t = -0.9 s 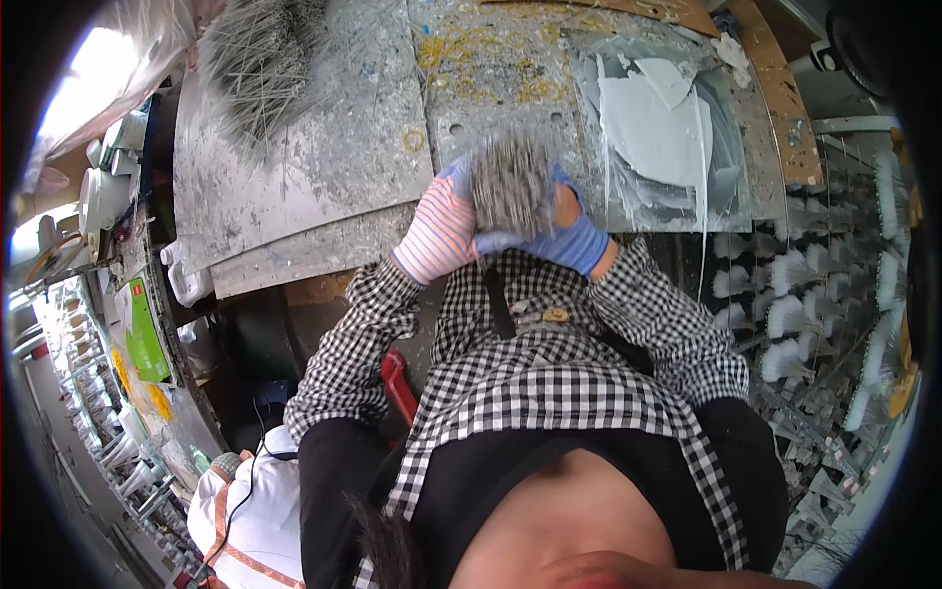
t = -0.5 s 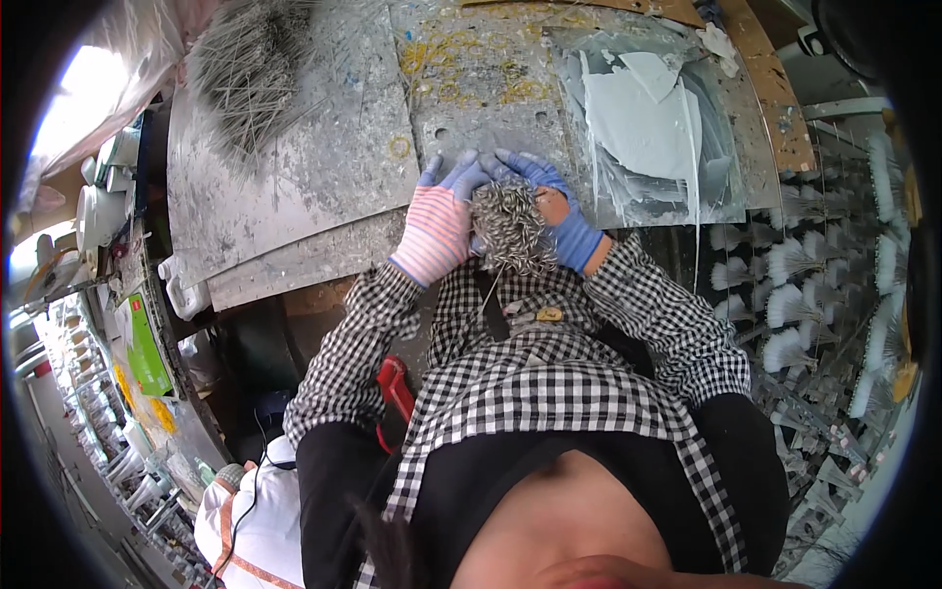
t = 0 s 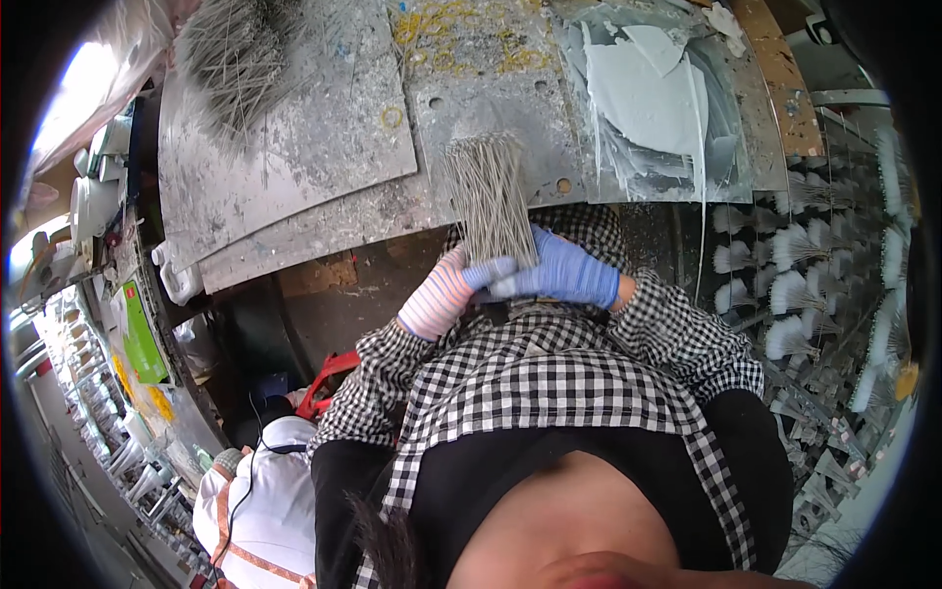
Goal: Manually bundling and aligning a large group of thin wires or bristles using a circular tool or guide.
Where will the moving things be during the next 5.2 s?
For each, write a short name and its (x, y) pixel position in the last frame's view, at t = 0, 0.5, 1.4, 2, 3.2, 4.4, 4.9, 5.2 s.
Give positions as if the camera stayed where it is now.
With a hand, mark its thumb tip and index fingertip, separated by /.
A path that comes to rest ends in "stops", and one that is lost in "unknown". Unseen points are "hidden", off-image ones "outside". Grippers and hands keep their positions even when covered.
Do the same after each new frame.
bundle of thin grey wires: (493, 206) (496, 209) (484, 189) (558, 184) (508, 231) (498, 266) (474, 261) (474, 264)
left hand: (513, 263)/(515, 235) (507, 270)/(501, 252) (456, 280)/(452, 280) (472, 266)/(468, 256) (538, 254)/(547, 194) (525, 245)/(520, 223) (490, 231)/(492, 211) (496, 239)/(491, 218)
right hand: (499, 293)/(490, 240) (507, 264)/(502, 248) (553, 248)/(553, 199) (537, 249)/(533, 232) (514, 315)/(499, 299) outside (542, 268)/(506, 261) (537, 275)/(507, 272)

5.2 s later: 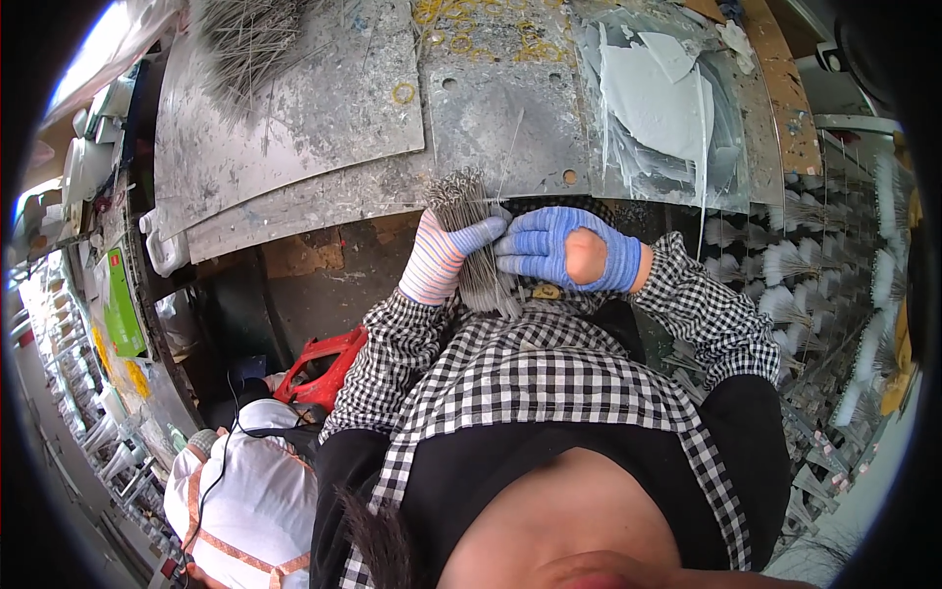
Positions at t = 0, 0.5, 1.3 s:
bundle of thin grey wires: (474, 247) (483, 239) (505, 291)
left hand: (499, 224)/(495, 202) (516, 225)/(510, 198) (528, 227)/(524, 194)
right hand: (537, 264)/(508, 259) (522, 222)/(518, 204) (427, 211)/(426, 191)

